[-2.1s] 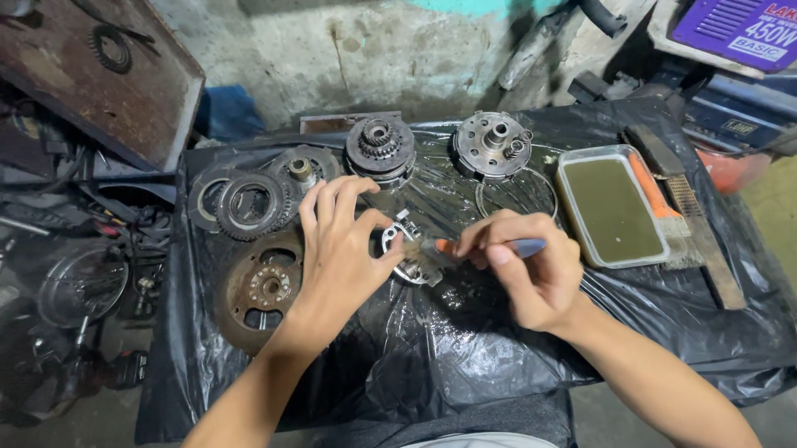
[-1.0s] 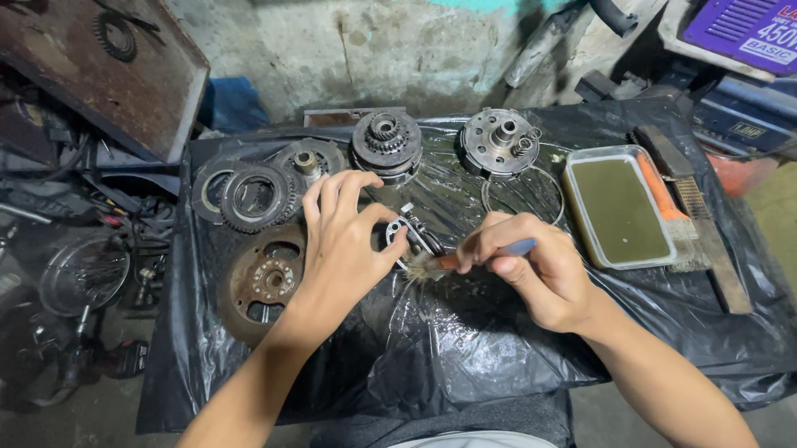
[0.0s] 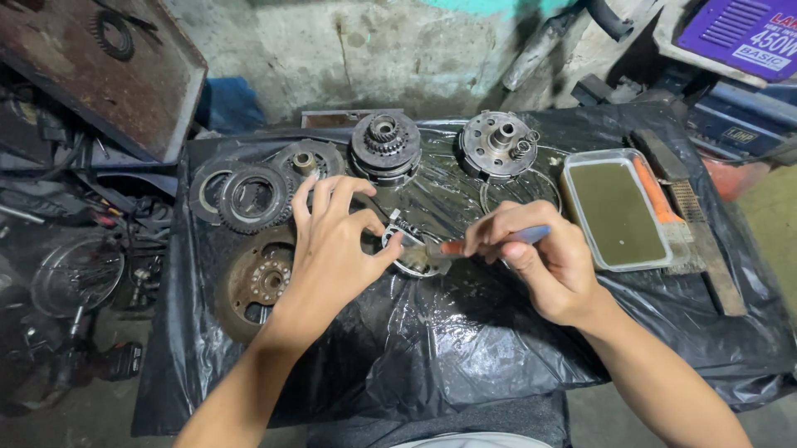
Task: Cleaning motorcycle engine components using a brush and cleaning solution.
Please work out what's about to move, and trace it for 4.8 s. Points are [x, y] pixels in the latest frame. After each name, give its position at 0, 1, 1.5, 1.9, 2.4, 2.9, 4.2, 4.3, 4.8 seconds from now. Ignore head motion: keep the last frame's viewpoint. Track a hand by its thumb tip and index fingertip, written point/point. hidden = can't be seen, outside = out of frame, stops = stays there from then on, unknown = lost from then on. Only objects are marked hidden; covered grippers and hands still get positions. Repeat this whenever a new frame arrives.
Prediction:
paintbrush with orange and blue handle: [462, 248] [457, 221] [462, 221] [483, 206] [496, 209] [471, 238] [474, 228] [459, 243] [441, 281]
small silver domed metal engine part: [412, 248] [419, 234] [422, 235] [419, 237] [424, 245] [416, 241] stops
left hand: [397, 238]/[375, 240] [385, 259]/[378, 230] [400, 261]/[400, 215] [414, 265]/[394, 237] [409, 257]/[401, 253] [386, 273]/[387, 253] stops
right hand: [509, 245]/[487, 247] [488, 220]/[484, 223] [494, 214]/[489, 219] [521, 199]/[514, 200] [549, 201]/[538, 203] [519, 230]/[508, 231] [526, 207]/[516, 206] [499, 223]/[492, 225] [426, 313]/[444, 291]

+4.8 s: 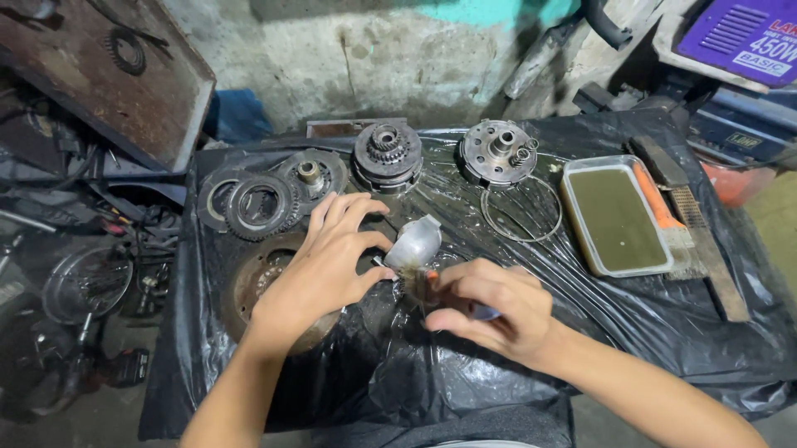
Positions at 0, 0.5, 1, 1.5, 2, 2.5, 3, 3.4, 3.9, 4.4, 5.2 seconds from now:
paintbrush with orange and blue handle: [441, 284] [441, 281] [475, 210] [485, 208] [490, 205] [491, 200] [488, 209] [489, 210] [490, 205] stops
right hand: [426, 315]/[444, 294] [423, 299]/[444, 281] [509, 200]/[509, 202] [523, 187]/[518, 189] [528, 184]/[525, 185] [530, 183]/[528, 185] [527, 182]/[523, 185] [533, 183]/[528, 184] [530, 176]/[528, 178] [530, 178]/[529, 179] [536, 174]/[529, 176]

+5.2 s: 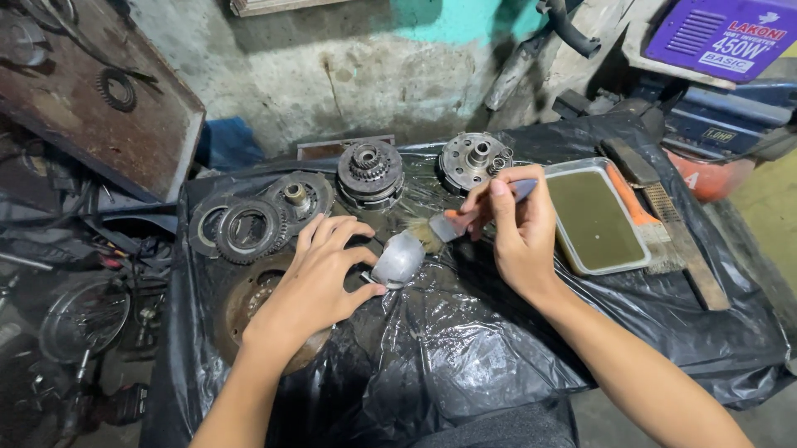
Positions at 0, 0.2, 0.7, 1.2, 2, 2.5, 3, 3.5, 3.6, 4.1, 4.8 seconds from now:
paintbrush with orange and blue handle: [464, 214] [465, 212] [464, 213] [469, 205] [470, 208] [466, 249] [466, 228] [455, 258] [437, 269] [416, 299] [421, 300]
right hand: [501, 183]/[496, 185] [503, 182]/[499, 184] [502, 183]/[499, 184] [505, 180]/[501, 182] [506, 180]/[502, 182] [490, 208]/[486, 215] [496, 190]/[491, 191] [480, 222]/[470, 225] [459, 249]/[453, 245] [422, 326]/[424, 306] [432, 312]/[433, 300]

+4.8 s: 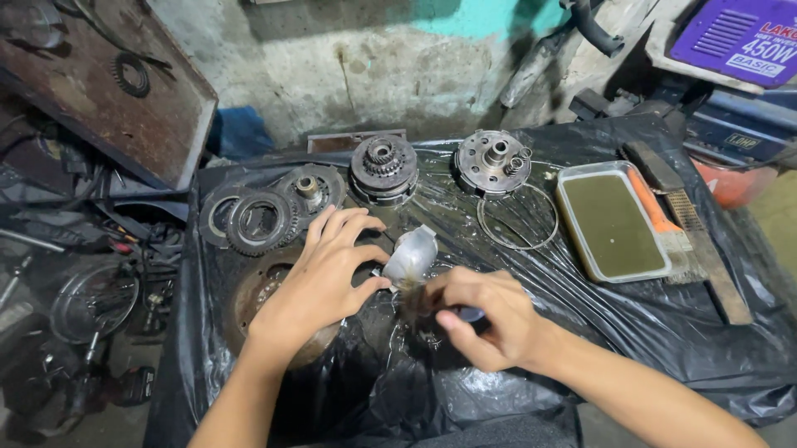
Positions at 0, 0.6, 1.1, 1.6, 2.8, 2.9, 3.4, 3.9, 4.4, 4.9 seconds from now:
paintbrush with orange and blue handle: [435, 301] [482, 244] [473, 208] [463, 203] [483, 210] [482, 203] [480, 202] [476, 210] [480, 212] [486, 229]
right hand: [446, 315]/[447, 302] [532, 223]/[516, 219] [520, 200]/[509, 189] [510, 202]/[499, 192] [532, 189]/[524, 185] [534, 190]/[526, 183] [528, 193]/[522, 184] [526, 196]/[518, 189] [529, 192]/[521, 189] [521, 194]/[513, 195]

